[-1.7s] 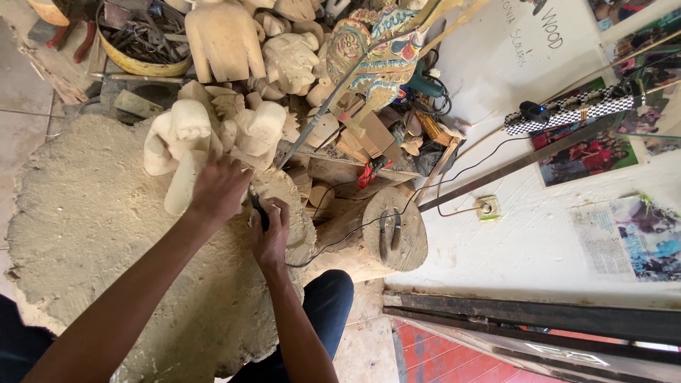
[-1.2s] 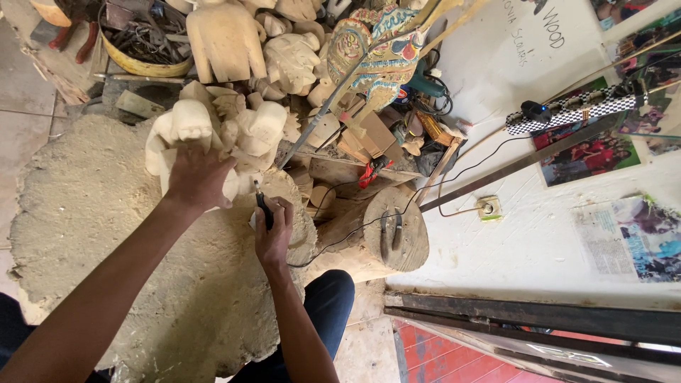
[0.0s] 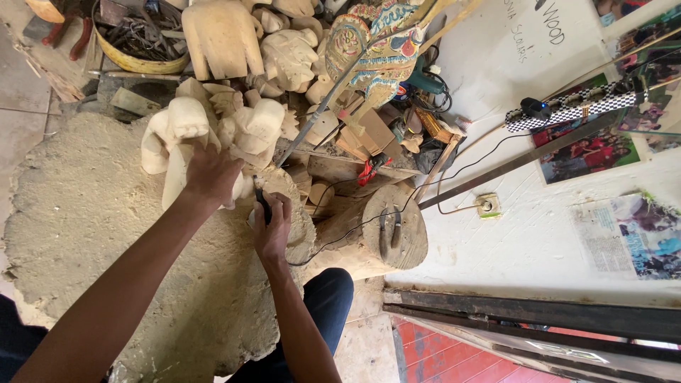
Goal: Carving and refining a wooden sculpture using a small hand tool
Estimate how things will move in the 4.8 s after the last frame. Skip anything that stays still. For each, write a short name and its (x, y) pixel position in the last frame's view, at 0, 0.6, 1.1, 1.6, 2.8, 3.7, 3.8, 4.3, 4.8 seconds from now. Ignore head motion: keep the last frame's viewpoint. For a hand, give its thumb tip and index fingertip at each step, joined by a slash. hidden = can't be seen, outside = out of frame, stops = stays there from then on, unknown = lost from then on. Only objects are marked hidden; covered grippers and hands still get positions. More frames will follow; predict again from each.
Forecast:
pale carved wooden figurine: (200, 181) (200, 182) (201, 182) (200, 181) (201, 198) stops
left hand: (229, 205)/(236, 167) (228, 204)/(235, 169) (231, 206)/(237, 168) (228, 202)/(235, 164) (223, 219)/(216, 171) (233, 213)/(218, 167) stops

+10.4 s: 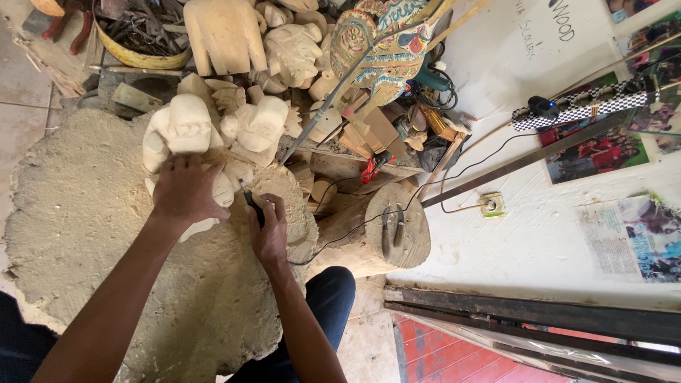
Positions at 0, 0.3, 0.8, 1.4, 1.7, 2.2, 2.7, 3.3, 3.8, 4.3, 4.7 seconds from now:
black corded pen-shaped tool: (253, 204) (256, 204) (262, 202) (258, 203) (257, 203) (268, 199) (259, 200) (257, 202) (258, 201) (264, 201) (265, 201)
right hand: (248, 207)/(254, 197) (251, 206)/(255, 197) (258, 204)/(261, 196) (251, 204)/(256, 197) (248, 204)/(255, 197) (260, 200)/(264, 190) (250, 202)/(256, 191) (246, 201)/(254, 191) (251, 203)/(256, 191) (256, 201)/(261, 190) (258, 200)/(264, 190)

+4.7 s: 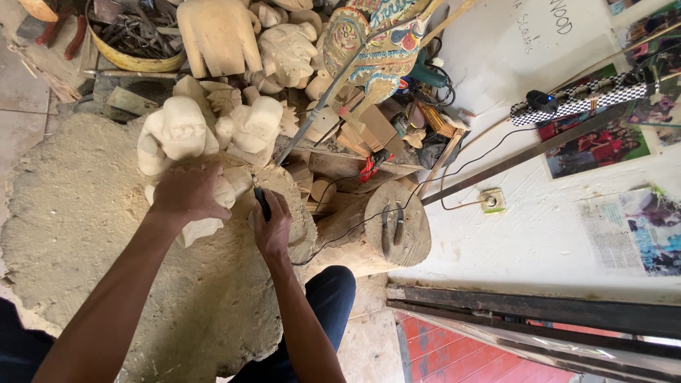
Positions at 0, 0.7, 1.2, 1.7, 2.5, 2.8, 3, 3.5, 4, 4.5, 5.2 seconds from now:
black corded pen-shaped tool: (262, 201) (260, 200) (260, 199) (259, 200) (256, 202) (254, 202) (254, 202) (253, 203) (250, 203) (248, 204) (255, 202)
left hand: (234, 214)/(218, 175) (237, 211)/(236, 160) (232, 210)/(239, 161) (234, 210)/(241, 161) (236, 210)/(240, 162) (234, 210)/(240, 162) (234, 210)/(241, 160) (235, 210)/(240, 162) (234, 210)/(240, 161) (236, 211)/(239, 162) (242, 214)/(221, 167)
right hand: (256, 201)/(261, 191) (251, 201)/(258, 191) (252, 200)/(258, 190) (249, 200)/(257, 191) (248, 202)/(254, 191) (248, 202)/(254, 190) (246, 201)/(254, 191) (245, 203)/(252, 193) (242, 203)/(249, 192) (240, 205)/(247, 193) (246, 202)/(254, 191)

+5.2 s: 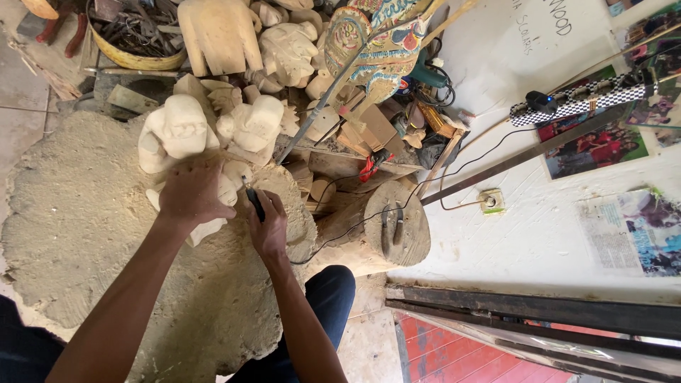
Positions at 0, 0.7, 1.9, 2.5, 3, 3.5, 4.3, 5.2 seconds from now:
left hand: (242, 214)/(221, 166) (238, 213)/(216, 170) (239, 212)/(209, 167) (227, 218)/(220, 165) (222, 219)/(222, 168) (222, 221)/(228, 170) (221, 221)/(222, 172) (230, 213)/(215, 179)

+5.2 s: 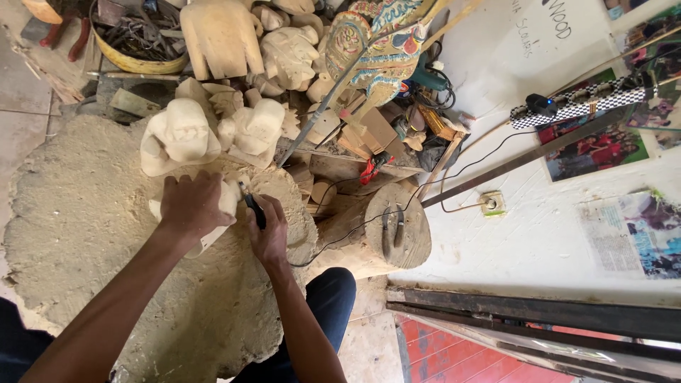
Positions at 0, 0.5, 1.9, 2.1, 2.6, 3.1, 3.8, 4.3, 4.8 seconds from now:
pale carved wooden figurine: (199, 213) (206, 210) (212, 183) stops
black corded pen-shaped tool: (254, 207) (256, 207) (263, 203) (262, 202) (261, 203) (264, 202) (260, 204) (258, 206) (269, 195)
left hand: (230, 215)/(216, 181) (236, 209)/(219, 187) (229, 182)/(213, 165) (227, 178)/(213, 160) (226, 180)/(213, 163) (221, 178)/(205, 163) (229, 188)/(214, 172) stops
right hand: (249, 208)/(253, 197) (250, 208)/(254, 197) (259, 202)/(264, 191) (257, 203)/(263, 192) (258, 204)/(261, 193) (260, 203)/(264, 193) (255, 204)/(260, 196) (254, 205)/(259, 198) (267, 198)/(270, 189)

